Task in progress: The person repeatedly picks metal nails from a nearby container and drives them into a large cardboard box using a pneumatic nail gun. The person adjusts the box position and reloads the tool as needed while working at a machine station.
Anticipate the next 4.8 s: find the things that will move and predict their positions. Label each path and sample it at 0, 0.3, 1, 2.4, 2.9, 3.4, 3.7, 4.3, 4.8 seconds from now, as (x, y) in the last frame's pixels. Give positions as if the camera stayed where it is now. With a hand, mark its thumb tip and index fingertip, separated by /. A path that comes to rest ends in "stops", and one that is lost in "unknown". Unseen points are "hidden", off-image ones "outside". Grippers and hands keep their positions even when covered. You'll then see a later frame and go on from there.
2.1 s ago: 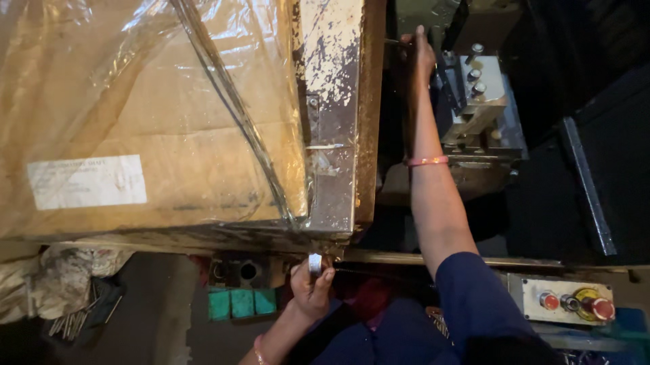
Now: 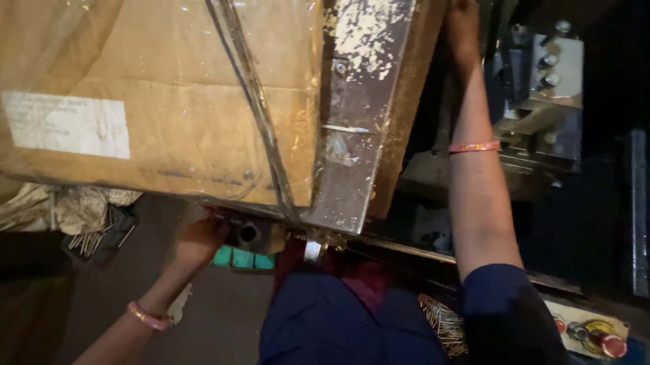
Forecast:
sliding machine door with plastic-wrapped cardboard cover: (67, 125) (67, 125) (223, 143) (452, 178) (588, 234) stops
black rotary selector knob: (216, 227) (222, 228) hidden (250, 254) stops
left hand: (224, 226)/(221, 231) (225, 221)/(209, 208) (322, 252)/(273, 222) (606, 356)/(640, 299) (431, 220)/(442, 181) (371, 171)/(343, 113) (437, 192)/(390, 108) (451, 206)/(420, 125) (470, 209)/(435, 136)
right hand: outside outside (466, 196)/(463, 191) outside unknown

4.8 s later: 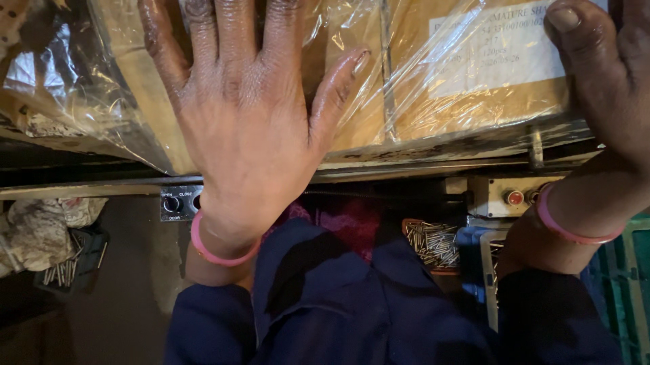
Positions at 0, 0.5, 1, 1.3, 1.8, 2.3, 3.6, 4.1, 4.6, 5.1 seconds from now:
left hand: (359, 50)/outside (353, 48)/outside (354, 47)/outside (360, 45)/outside (355, 48)/outside (353, 55)/outside (351, 52)/outside (352, 50)/outside (347, 47)/outside (396, 124)/(377, 53)
right hand: (565, 15)/(552, 28) (566, 14)/(561, 14) (567, 14)/(563, 14) (564, 19)/(559, 28) (560, 19)/(559, 29) (557, 20)/(557, 30) (554, 22)/(553, 26) (560, 18)/(552, 24) (559, 6)/(545, 27) (533, 108)/(536, 98)

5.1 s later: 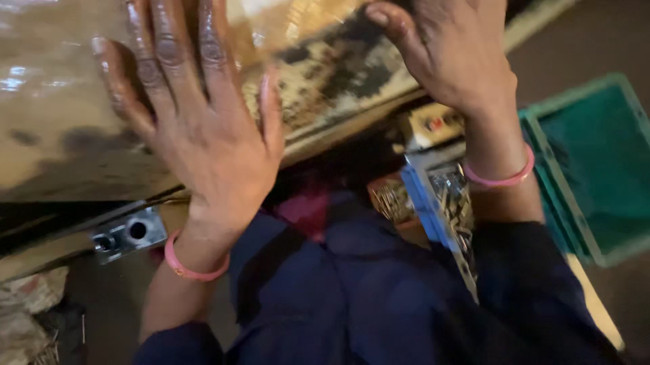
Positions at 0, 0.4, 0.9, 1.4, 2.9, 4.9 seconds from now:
sliding machine door with plastic-wrapped cardboard cover: (295, 20) (295, 20) (295, 20) (127, 16) outside outside
black rotary selector knob: (105, 243) (105, 243) (105, 243) (105, 243) (105, 243) (122, 240)
short steel shaft: hidden hidden (466, 159) (445, 118) outside hidden
left hand: (270, 73)/(216, 5) (435, 107)/(439, 60) (488, 50)/(479, 43) (409, 71)/(399, 80) (213, 173)/(219, 176) (123, 225)/(146, 228)
right hand: (393, 17)/(398, 10) (472, 167)/(468, 161) (466, 179)/(464, 174) (449, 116)/(447, 116) outside unknown

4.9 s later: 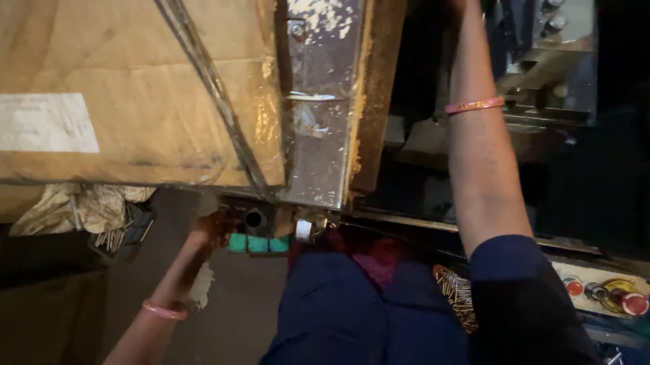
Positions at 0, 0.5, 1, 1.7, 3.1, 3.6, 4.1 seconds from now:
black rotary selector knob: (223, 219) (225, 216) (228, 223) (235, 236) stops
short steel shaft: hidden hidden hidden hidden hidden (534, 320) (439, 240)
left hand: (228, 203)/(242, 215) (232, 210)/(228, 217) (264, 215)/(258, 203) (332, 232)/(283, 208) (592, 330)/(616, 272) (520, 320)/(536, 313) (445, 252)/(453, 253)

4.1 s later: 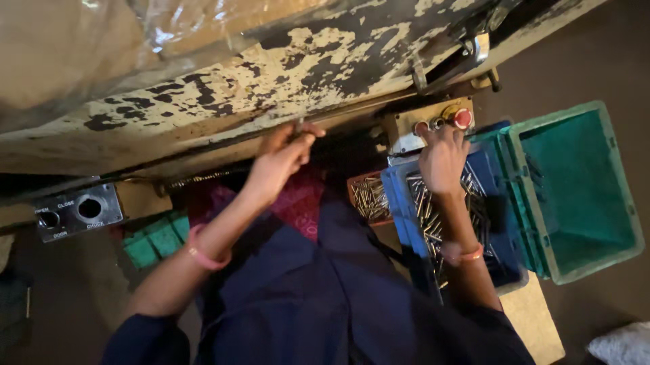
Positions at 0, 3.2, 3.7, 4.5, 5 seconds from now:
short steel shaft: (300, 127) outside outside outside outside
left hand: (309, 136)/(318, 134) outside outside outside outside

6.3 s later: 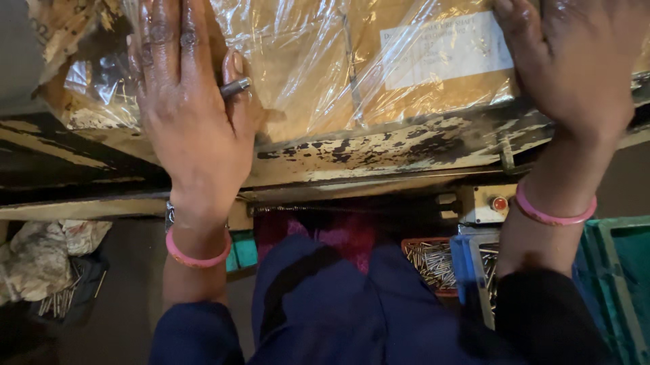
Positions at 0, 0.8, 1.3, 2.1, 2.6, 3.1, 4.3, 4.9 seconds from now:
sliding machine door with plastic-wrapped cardboard cover: (445, 49) (445, 49) (445, 49) (393, 30) (342, 28) (17, 73) (14, 124) (16, 132)
short steel shaft: (235, 87) (268, 106) (275, 98) (565, 196) (581, 176) (390, 102) outside hidden
left hand: (234, 64)/outside (258, 85)/(238, 11) (267, 70)/(256, 7) (548, 160)/(548, 146) (513, 168)/(505, 160) (303, 166)/(303, 177) (304, 202)/(303, 209) (298, 217)/(288, 200)
right hand: (523, 22)/(528, 10) (509, 37)/(506, 26) (484, 27)/(483, 8) (567, 218)/(565, 203) (609, 184)/(595, 178) (381, 99)/(370, 98) outside outside

